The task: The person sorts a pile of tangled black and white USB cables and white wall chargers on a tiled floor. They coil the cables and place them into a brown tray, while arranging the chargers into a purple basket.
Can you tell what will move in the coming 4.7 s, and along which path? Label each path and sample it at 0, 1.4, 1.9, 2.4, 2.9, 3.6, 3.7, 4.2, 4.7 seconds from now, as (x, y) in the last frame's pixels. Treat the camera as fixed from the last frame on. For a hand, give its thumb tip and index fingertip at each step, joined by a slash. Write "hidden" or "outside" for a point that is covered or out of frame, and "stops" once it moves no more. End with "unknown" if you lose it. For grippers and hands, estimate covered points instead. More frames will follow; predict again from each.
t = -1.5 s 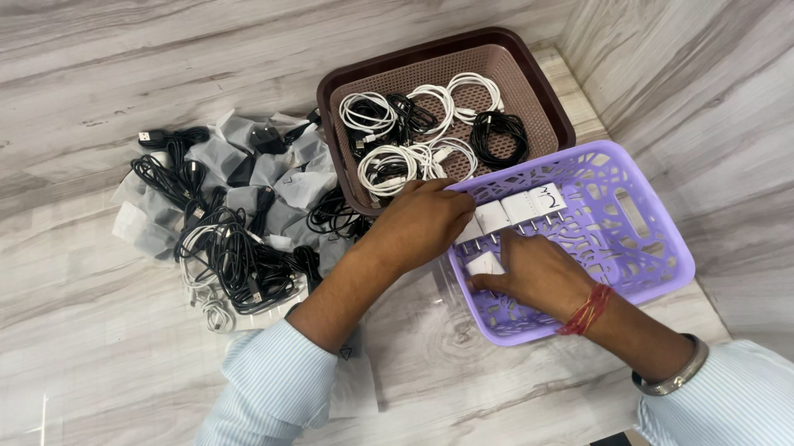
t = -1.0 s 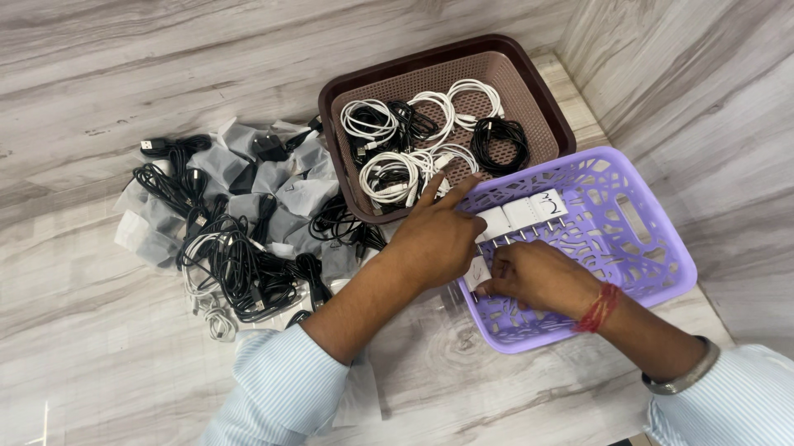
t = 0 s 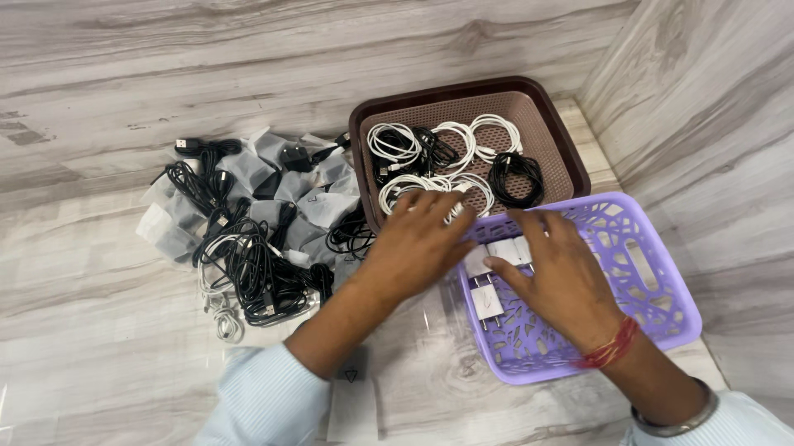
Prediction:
black charger in frosted bag: (167, 232) (167, 232) (186, 241) (292, 225) (296, 227) (308, 254) (305, 252) (306, 214) (293, 205)
coiled white USB cable: (220, 260) (266, 286) (288, 304) stops
small bundled black cable: hidden (266, 223) (288, 222) stops
left hand: (470, 248)/(472, 212) (231, 218)/(232, 209) (181, 241)/(122, 221) (237, 224)/(240, 197) (242, 219)/(252, 223) (278, 288)/(272, 250) (280, 282)/(273, 248) (261, 229)/(270, 223) (240, 206)/(249, 199)
right hand: (489, 261)/(515, 210) (272, 235)/(271, 226) (300, 223)/(304, 213) (251, 247)/(250, 219) (279, 222)/(279, 222) (287, 232)/(292, 219) (293, 236)/(301, 220) (276, 231)/(288, 227) (265, 251)/(265, 217)

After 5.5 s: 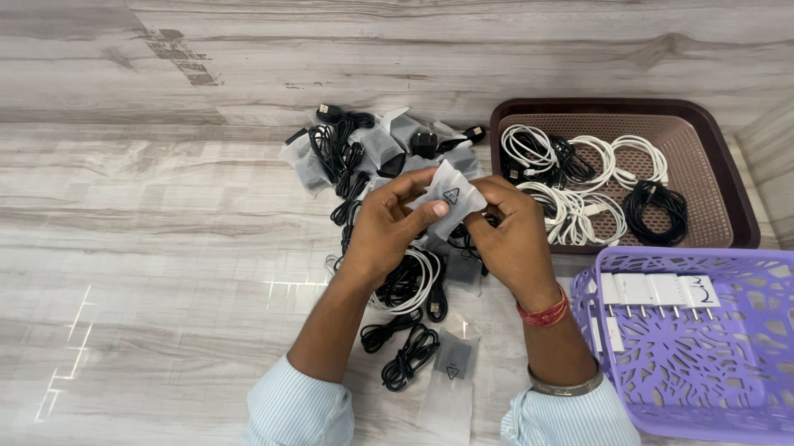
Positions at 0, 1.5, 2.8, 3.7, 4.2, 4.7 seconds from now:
black charger in frosted bag: (449, 199) (516, 251) (770, 285) (758, 291) (737, 295) (737, 295)
left hand: (447, 208)/(442, 166) (505, 256)/(511, 233) (708, 323)/(724, 308) (657, 300)/(655, 302) (672, 263)/(666, 255) (449, 250)/(426, 205)
right hand: (467, 210)/(455, 194) (521, 271)/(533, 244) (760, 298)/outside (791, 321)/(755, 295) (641, 360)/(650, 337) (574, 282)/(588, 270)

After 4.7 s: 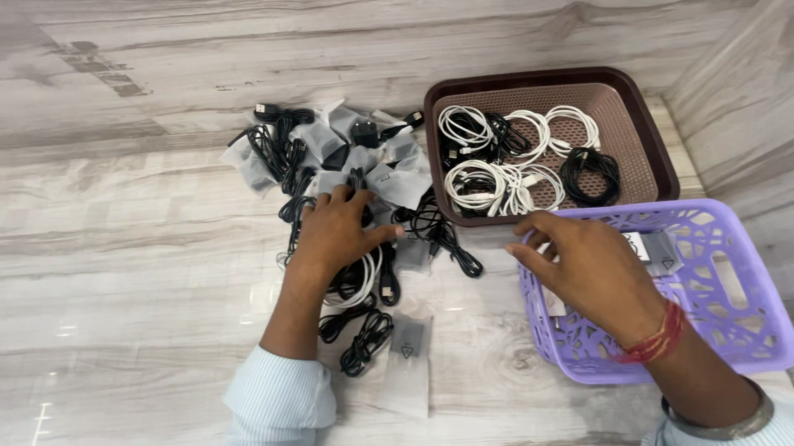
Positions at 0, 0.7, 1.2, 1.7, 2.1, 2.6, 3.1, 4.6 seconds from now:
coiled white USB cable: (352, 275) (378, 241) (391, 187) (557, 103) (565, 180) (566, 184) (541, 180) (541, 180)
left hand: (395, 231)/(371, 189) (374, 229)/(370, 198) (354, 157)/(380, 174) (483, 142)/(482, 121) (546, 149)/(546, 139) (547, 199)/(557, 164) (393, 199)/(372, 166) (383, 190)/(389, 220)
right hand: (506, 249)/(521, 236) (379, 223)/(378, 202) (405, 173)/(401, 175) (580, 102)/(571, 108) (585, 180)/(589, 183) (587, 175)/(582, 168) (451, 189)/(448, 178) (428, 149)/(413, 157)

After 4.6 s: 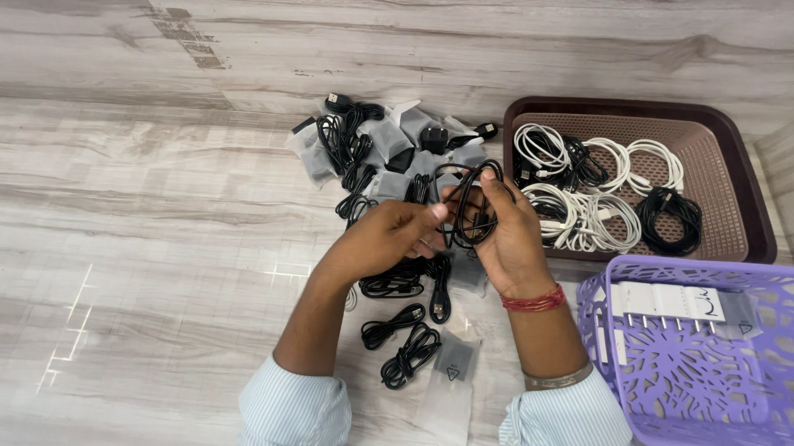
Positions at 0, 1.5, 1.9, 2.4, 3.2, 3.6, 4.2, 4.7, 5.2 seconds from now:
black USB cable: (471, 206) (434, 222) (415, 202) (389, 201) (371, 184) (414, 212) (413, 204) (334, 165) (438, 251)
left hand: (438, 208)/(437, 238) (418, 174)/(444, 217) (406, 167)/(438, 184) (385, 153)/(388, 201) (390, 158)/(391, 175) (422, 196)/(418, 232) (431, 198)/(444, 219) (336, 145)/(354, 165) (421, 200)/(422, 273)
right hand: (491, 173)/(472, 178) (440, 196)/(422, 192) (449, 196)/(454, 195) (449, 195)/(450, 212) (395, 271)/(398, 264) (423, 226)/(446, 212) (437, 220)/(437, 199) (405, 283)/(417, 286) (444, 206)/(449, 200)

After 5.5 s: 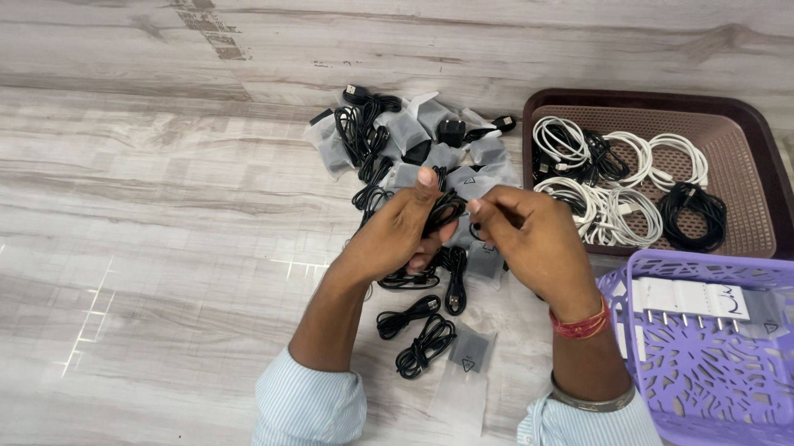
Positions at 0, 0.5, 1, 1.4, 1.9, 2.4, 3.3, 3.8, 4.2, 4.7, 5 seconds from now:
black USB cable: (442, 216) (456, 207) (445, 194) (438, 228) (486, 223) (455, 192) (467, 177) (473, 178) stops
left hand: (428, 169)/(435, 233) (444, 181)/(452, 196) (434, 164)/(447, 176) (461, 186)/(439, 219) (478, 224)/(467, 242) (453, 189)/(443, 224) (456, 191)/(446, 192) (473, 189)/(458, 191) (469, 193)/(460, 191) (474, 213)/(472, 174) (481, 195)/(473, 190)
right hand: (472, 205)/(475, 218) (443, 222)/(457, 177) (465, 208)/(476, 213) (441, 236)/(450, 229) (511, 184)/(520, 199) (461, 207)/(451, 208) (483, 193)/(489, 177) (503, 190)/(517, 179) (481, 196)/(474, 176) (476, 195)/(485, 181) (484, 198)/(518, 162)

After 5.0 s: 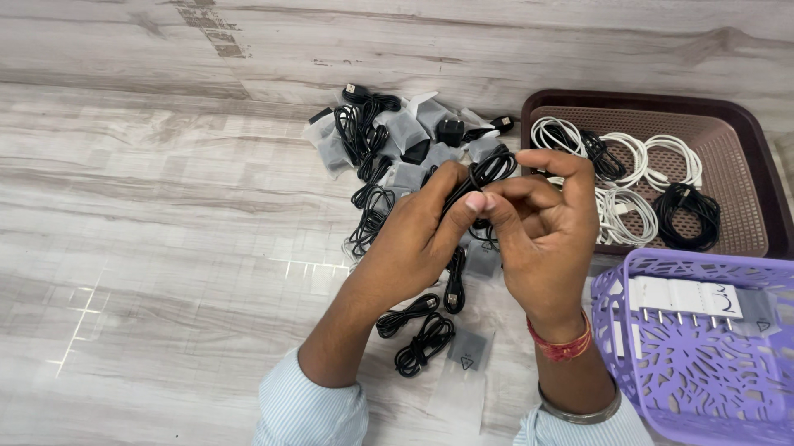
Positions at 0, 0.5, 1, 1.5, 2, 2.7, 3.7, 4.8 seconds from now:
black USB cable: (478, 181) (479, 201) (489, 196) (500, 191) (496, 186) (485, 203) (789, 256) (741, 233)
left hand: (482, 198)/(474, 192) (481, 231)/(482, 198) (478, 223)/(469, 193) (482, 220)/(483, 187) (476, 206)/(471, 173) (451, 188)/(460, 170) (653, 247)/(658, 232) (470, 219)/(466, 181)
right hand: (485, 201)/(520, 165) (481, 203)/(499, 162) (480, 198)/(497, 168) (486, 196)/(501, 167) (493, 184)/(504, 164) (496, 206)/(510, 196) outside (576, 220)/(591, 211)

